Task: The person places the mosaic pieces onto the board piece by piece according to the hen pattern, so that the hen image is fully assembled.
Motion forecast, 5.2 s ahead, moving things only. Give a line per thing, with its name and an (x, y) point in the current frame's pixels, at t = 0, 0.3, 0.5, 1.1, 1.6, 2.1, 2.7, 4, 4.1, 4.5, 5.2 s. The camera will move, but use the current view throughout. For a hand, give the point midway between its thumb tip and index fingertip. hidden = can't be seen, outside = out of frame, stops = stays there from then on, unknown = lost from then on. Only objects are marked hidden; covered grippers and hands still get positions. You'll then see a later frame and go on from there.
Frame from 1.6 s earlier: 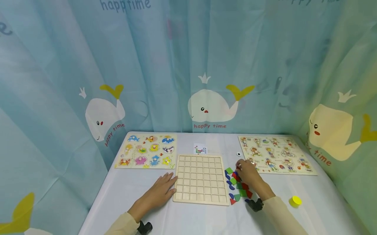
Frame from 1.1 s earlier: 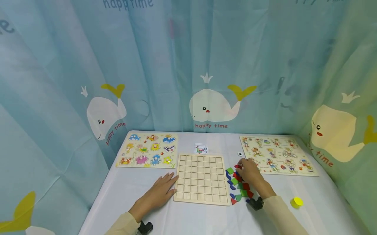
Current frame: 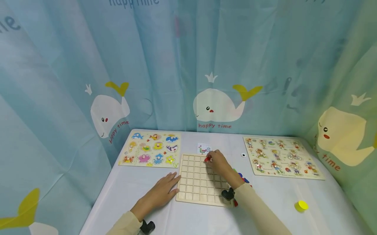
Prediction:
red quarter-circle mosaic piece: (207, 159) (195, 160) (192, 162) stops
white eye mosaic piece: (243, 155) (243, 155) (243, 155) (243, 155) (243, 155) hidden hidden (236, 161) (236, 161) (235, 160) (206, 165)
right hand: (214, 160) (202, 161) (199, 162) (198, 164) (204, 161) (246, 154) (248, 158) (243, 162) (243, 162) (242, 161) (213, 166)

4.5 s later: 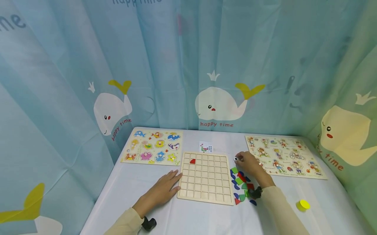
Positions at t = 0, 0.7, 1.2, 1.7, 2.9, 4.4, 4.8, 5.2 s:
white eye mosaic piece: (236, 159) (207, 163) (194, 166) stops
right hand: (243, 160) (214, 165) (200, 167) (199, 168) (220, 167) (262, 185) (263, 195) (265, 195)

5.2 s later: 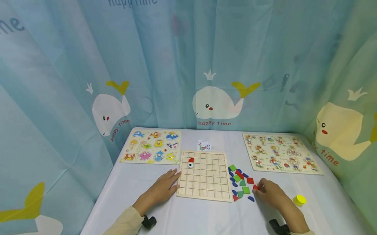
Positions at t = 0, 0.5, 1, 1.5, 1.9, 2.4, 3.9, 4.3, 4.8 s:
red triangle mosaic piece: (238, 173) (238, 173) (238, 173) (238, 171) (237, 169) (237, 167) (225, 159) (197, 161) (185, 164)
right hand: (262, 191) (263, 192) (260, 184) (248, 174) (243, 169) (249, 170) (233, 161) (205, 162) (192, 166)

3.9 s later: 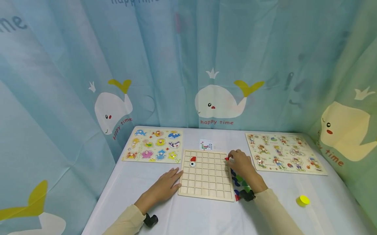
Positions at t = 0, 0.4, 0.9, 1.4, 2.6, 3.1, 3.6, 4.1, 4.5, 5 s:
red triangle mosaic piece: (227, 159) (199, 160) (186, 163) stops
right hand: (235, 161) (207, 161) (194, 165) (193, 164) (195, 164) (221, 155) (243, 165) (241, 163) (239, 164) (237, 161)

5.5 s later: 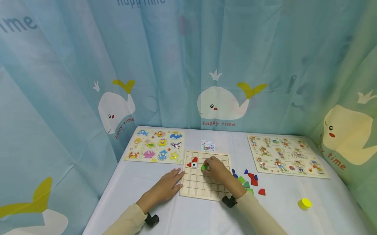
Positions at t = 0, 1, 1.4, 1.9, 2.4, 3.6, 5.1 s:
green square mosaic piece: (204, 168) (193, 170) stops
green square mosaic piece: (242, 180) (242, 180) (242, 180) (241, 179) (241, 179) (239, 176) (193, 176)
right hand: (211, 169) (201, 173) (201, 173) (224, 174) (251, 182) (247, 177) (200, 180)

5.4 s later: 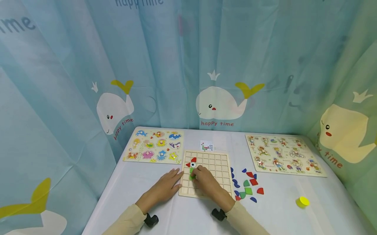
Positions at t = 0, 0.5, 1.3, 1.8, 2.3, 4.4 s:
green quarter-circle mosaic piece: (243, 195) (243, 196) (244, 198) (245, 201) (245, 201) (193, 182)
right hand: (199, 179) (217, 180) (250, 199) (250, 203) (252, 205) (199, 185)

